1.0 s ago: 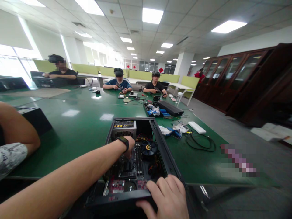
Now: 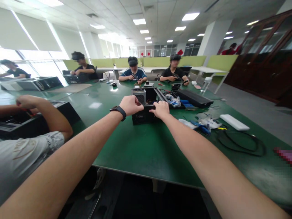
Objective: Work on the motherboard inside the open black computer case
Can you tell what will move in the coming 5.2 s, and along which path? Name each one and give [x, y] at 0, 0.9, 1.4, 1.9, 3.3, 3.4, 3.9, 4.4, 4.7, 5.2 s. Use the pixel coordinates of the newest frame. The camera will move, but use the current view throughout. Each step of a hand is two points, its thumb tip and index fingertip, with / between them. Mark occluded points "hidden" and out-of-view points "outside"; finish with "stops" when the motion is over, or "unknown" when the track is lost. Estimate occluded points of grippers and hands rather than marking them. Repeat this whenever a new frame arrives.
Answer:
open black computer case: [147, 106] [152, 135] [157, 152] [158, 152] [158, 151] [157, 151] [156, 150] [155, 151] [156, 152] [156, 155]
left hand: [142, 107]/[138, 106] [147, 131]/[144, 127] [144, 150]/[144, 143] [143, 149]/[144, 142] [143, 149]/[144, 142] [143, 149]/[144, 142] [143, 150]/[144, 142] stops
right hand: [152, 109]/[155, 105] [156, 156]/[161, 151] [163, 196]/[168, 188] stops

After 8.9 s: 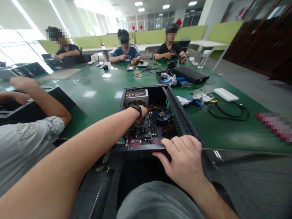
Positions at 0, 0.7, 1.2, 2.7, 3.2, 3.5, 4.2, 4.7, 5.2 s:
open black computer case: [152, 120] [152, 120] [152, 120] [140, 81] [142, 93] [148, 112] [153, 123] stops
left hand: [140, 124]/[142, 118] [141, 124]/[142, 119] [141, 124]/[141, 119] [131, 86]/[128, 85] [136, 86]/[134, 86] [143, 107]/[141, 104] [140, 127]/[142, 121] stops

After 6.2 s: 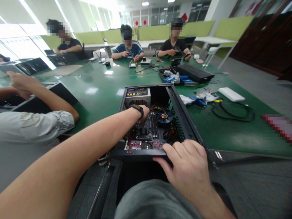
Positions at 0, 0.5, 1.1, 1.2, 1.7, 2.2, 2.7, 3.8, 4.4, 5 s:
open black computer case: [154, 122] [154, 122] [154, 122] [154, 122] [154, 122] [154, 122] [148, 102] [143, 87] [152, 118] [154, 121]
left hand: [141, 125]/[143, 118] [141, 125]/[143, 119] [141, 125]/[143, 119] [141, 125]/[143, 119] [140, 125]/[143, 119] [144, 125]/[144, 118] [143, 89]/[141, 87] [134, 80]/[133, 77] [146, 118]/[146, 113] [141, 124]/[143, 119]
right hand: [159, 156]/[164, 150] [159, 155]/[164, 150] [159, 155]/[163, 149] [159, 156]/[164, 149] [159, 156]/[164, 150] [159, 157]/[164, 150] [152, 113]/[159, 109] [144, 95]/[148, 90] [157, 149]/[160, 143] [158, 155]/[161, 148]

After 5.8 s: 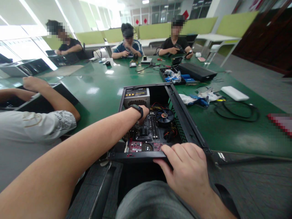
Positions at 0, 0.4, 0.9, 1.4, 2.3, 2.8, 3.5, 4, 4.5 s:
open black computer case: [154, 123] [154, 123] [154, 122] [154, 122] [153, 122] [154, 122] [146, 88] [141, 82] [149, 104]
left hand: [139, 127]/[143, 120] [140, 125]/[143, 120] [140, 126]/[143, 120] [139, 125]/[143, 120] [140, 126]/[143, 120] [145, 123]/[145, 117] [136, 82]/[133, 79] [132, 84]/[129, 80] [140, 101]/[140, 97]
right hand: [159, 157]/[162, 149] [159, 158]/[162, 150] [159, 157]/[162, 149] [159, 158]/[162, 149] [159, 157]/[162, 149] [158, 159]/[162, 149] [148, 93]/[153, 89] [146, 86]/[149, 81] [150, 120]/[157, 116]

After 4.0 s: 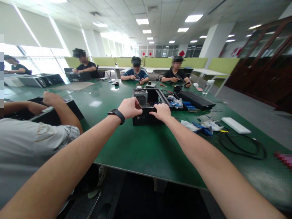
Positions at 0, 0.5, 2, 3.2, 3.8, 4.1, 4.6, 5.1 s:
open black computer case: [149, 108] [156, 132] [163, 150] stops
left hand: [141, 110]/[138, 106] [148, 127]/[147, 123] [144, 151]/[148, 141] stops
right hand: [152, 111]/[155, 107] [157, 150]/[164, 145] [167, 194]/[174, 186] stops

